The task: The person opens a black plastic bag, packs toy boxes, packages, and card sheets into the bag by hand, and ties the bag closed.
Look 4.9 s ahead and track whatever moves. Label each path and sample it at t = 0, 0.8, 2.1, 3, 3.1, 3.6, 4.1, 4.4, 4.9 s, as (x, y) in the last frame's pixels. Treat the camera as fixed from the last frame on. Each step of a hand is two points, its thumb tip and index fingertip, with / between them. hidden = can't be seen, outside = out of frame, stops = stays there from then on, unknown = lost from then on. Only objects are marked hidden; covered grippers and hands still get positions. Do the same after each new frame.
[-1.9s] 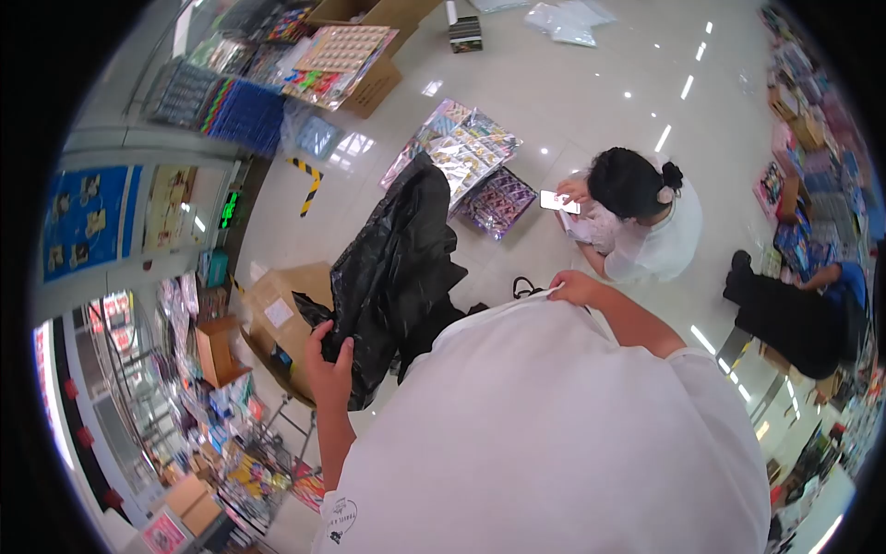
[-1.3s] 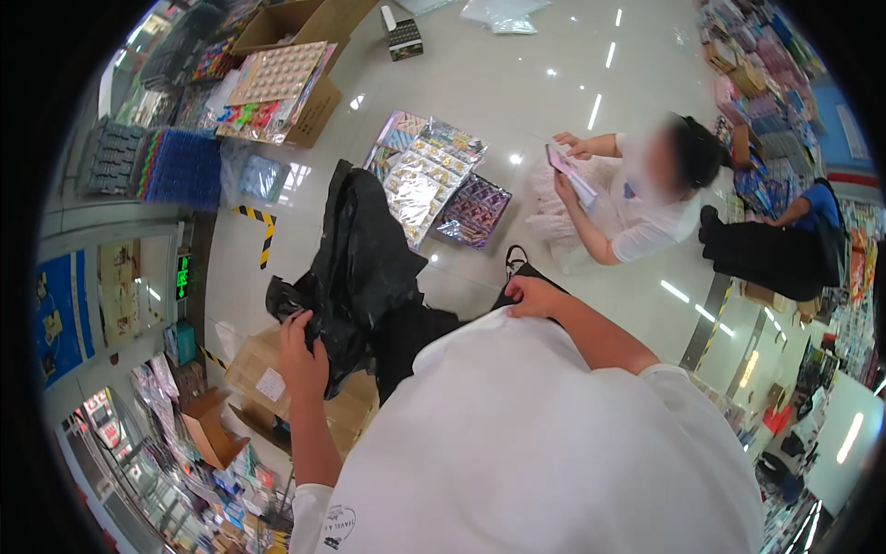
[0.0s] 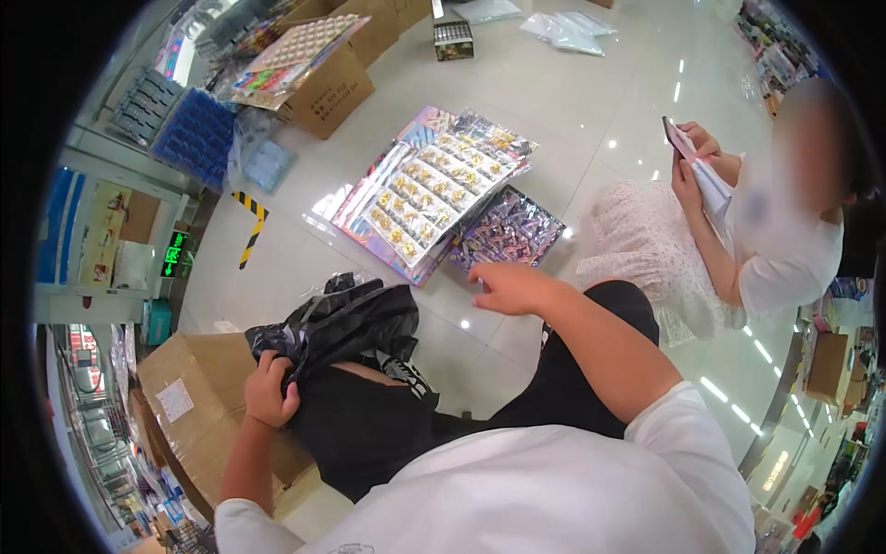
black plastic bag: (346, 325) (357, 349) (394, 422) (391, 419) (386, 413) (480, 374) (438, 332) (358, 354) (518, 444)
black plastic bag: hidden (286, 451) (254, 330) (292, 337) stops
left hand: (297, 390)/(293, 370) (403, 449)/(416, 430) (150, 296)/(120, 304) (348, 374)/(334, 369) (320, 361)/(310, 352) (435, 425)/(422, 377) (269, 386)/(263, 373) (227, 378)/(223, 331) (398, 491)/(395, 399)
right hand: (479, 309)/(478, 288) (434, 412)/(412, 367) (530, 389)/(530, 376) (523, 385)/(530, 371) (529, 360)/(534, 340) (558, 310)/(552, 280) (653, 200)/(641, 187) (637, 218)/(695, 204) (570, 365)/(557, 326)

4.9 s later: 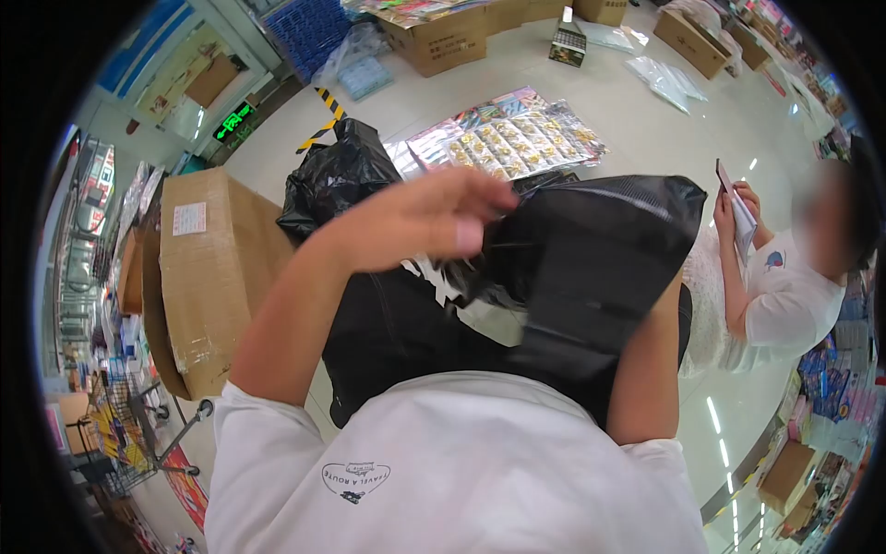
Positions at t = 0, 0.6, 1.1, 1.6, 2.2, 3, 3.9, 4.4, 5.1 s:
black plastic bag: (588, 263) (583, 252) (567, 278) (520, 247) (514, 252) (513, 222) (499, 219) (464, 208) (471, 217)
left hand: (480, 246)/(504, 182) (534, 272)/(526, 246) (539, 287)/(541, 273) (515, 249)/(503, 242) (489, 245)/(470, 234) (489, 283)/(485, 257) (327, 206)/(326, 193) (278, 228)/(279, 223) (315, 255)/(299, 226)
right hand: (638, 218)/(633, 191) (633, 209)/(630, 193) (587, 238)/(588, 217) (549, 247)/(566, 231) (540, 259)/(552, 258) (510, 281)/(531, 222) (613, 242)/(614, 211) (595, 225)/(594, 208) (603, 218)/(594, 214)

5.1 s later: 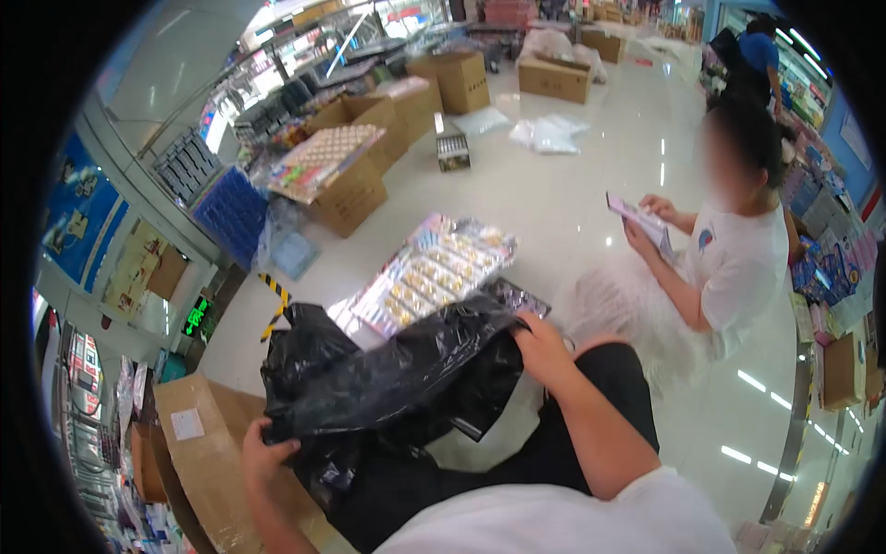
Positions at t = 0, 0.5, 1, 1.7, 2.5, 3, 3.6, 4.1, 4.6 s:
black plastic bag: (401, 381) (430, 364) (427, 371) (428, 372) (416, 376) (410, 383) (375, 316) (446, 287) (393, 148)
left hand: (297, 446)/(277, 425) (268, 407)/(270, 403) (317, 375)/(320, 361) (325, 370)/(319, 362) (318, 393)/(313, 365) (260, 376)/(272, 369) (200, 325)/(200, 322) (331, 415)/(325, 415) (273, 354)/(267, 346)
right hand: (510, 330)/(504, 328) (558, 299)/(534, 291) (479, 390)/(483, 357) (489, 404)/(479, 368) (518, 377)/(487, 346) (537, 336)/(524, 319) (549, 122)/(540, 133) (537, 374)/(532, 358) (570, 264)/(577, 247)

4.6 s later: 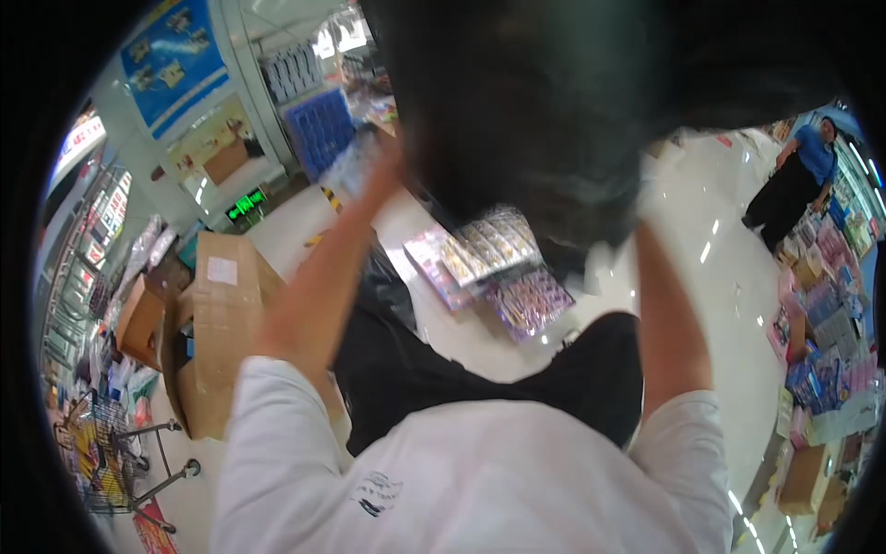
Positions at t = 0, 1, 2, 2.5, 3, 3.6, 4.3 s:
black plastic bag: (526, 118) (446, 273) (453, 268) (459, 275) (471, 270) (473, 297) (421, 267)
stack of card sheets with gold toys: (491, 247) (491, 247) (489, 233) (490, 223) (550, 226) (624, 335) (599, 277)
left hand: (375, 215)/(368, 210) (344, 208)/(367, 208) (404, 269)/(393, 267) (401, 266)/(400, 270) (408, 254)/(405, 256) (383, 247)/(382, 251) (339, 254)/(329, 252)
right hand: (610, 250)/(618, 241) (559, 283)/(545, 268) (500, 254)/(497, 261) (499, 241)/(496, 246) (566, 232)/(564, 238) (644, 357)/(648, 363) (490, 259)/(490, 248)

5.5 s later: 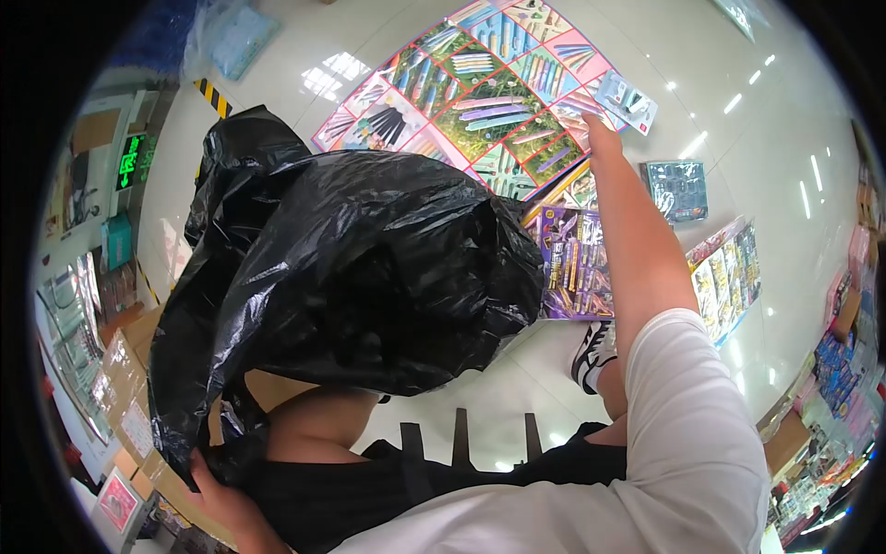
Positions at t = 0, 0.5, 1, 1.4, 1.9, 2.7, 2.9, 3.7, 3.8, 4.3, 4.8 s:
black plastic bag: (360, 277) (372, 276) (391, 277) (404, 286) (400, 287) (392, 289) (391, 299) (320, 370) (315, 372) (328, 460) (298, 449)
large flat pink box with pen pictures: (478, 111) (480, 104) (491, 107) (493, 110) (492, 113) (482, 105) (489, 97) (592, 118) (576, 196) outside outside
small light blue card packet: (626, 101) (626, 101) (632, 103) (634, 109) (636, 111) (633, 72) (633, 52) (371, 26) stops
left hand: (187, 452)/(181, 435) (201, 456)/(194, 435) (215, 462)/(208, 439) (241, 480)/(230, 458) (243, 479)/(233, 457) (239, 483)/(227, 464) (237, 487)/(224, 465) (226, 425)/(205, 397) (225, 407)/(204, 380) (200, 432)/(201, 408) (113, 378)/(121, 360)
right hand: (583, 114)/(591, 127) (540, 136)/(561, 156) (550, 150)/(572, 160) (560, 160)/(568, 162) (546, 162)/(550, 169) (568, 134)/(563, 134) (561, 109)/(562, 112) (739, 62)/(785, 101) (792, 129)/(843, 199) unknown

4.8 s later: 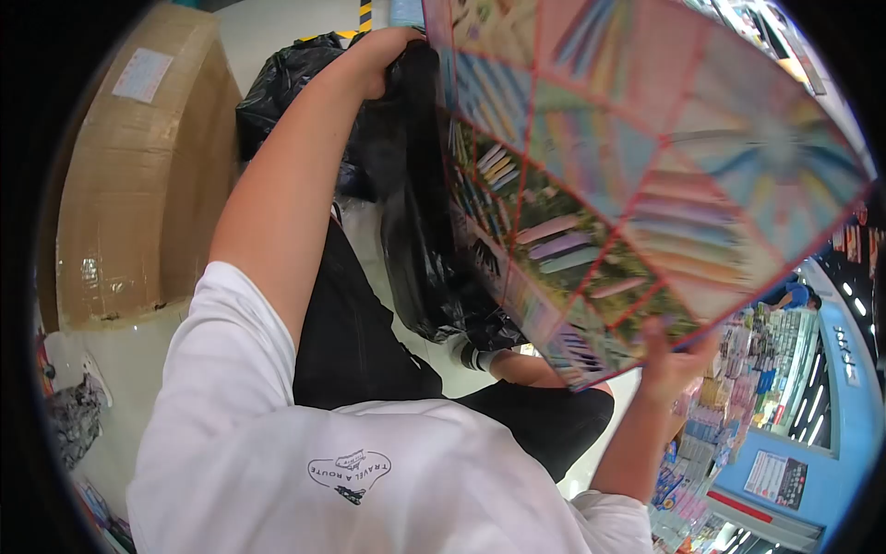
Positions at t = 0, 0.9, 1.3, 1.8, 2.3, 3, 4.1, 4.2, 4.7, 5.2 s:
black plastic bag: (422, 222) (469, 178) (483, 198) (507, 178) (526, 261) (470, 209) (534, 260) (524, 256) (514, 243) (512, 239)
large flat pink box with pen pictures: (588, 222) (496, 261) (506, 261) (514, 286) (517, 300) (507, 319) (500, 220) (501, 222) (551, 247) hidden
left hand: (430, 36)/(438, 48) (532, 30)/(548, 21) (488, 100)/(487, 87) (515, 84)/(527, 43) (550, 229)/(597, 222) (510, 260)/(528, 266) (488, 209)/(486, 167) (491, 215)/(487, 172) (475, 127)/(473, 121) (461, 153)/(462, 132)
right hand: (649, 320)/(694, 295) (484, 270)/(507, 245) (494, 236)/(522, 226) (506, 235)/(539, 229) (511, 291)/(518, 264) (491, 313)/(513, 308) (624, 290)/(662, 260) (616, 292)/(626, 282) (607, 257)/(609, 260) (598, 251)/(599, 262)

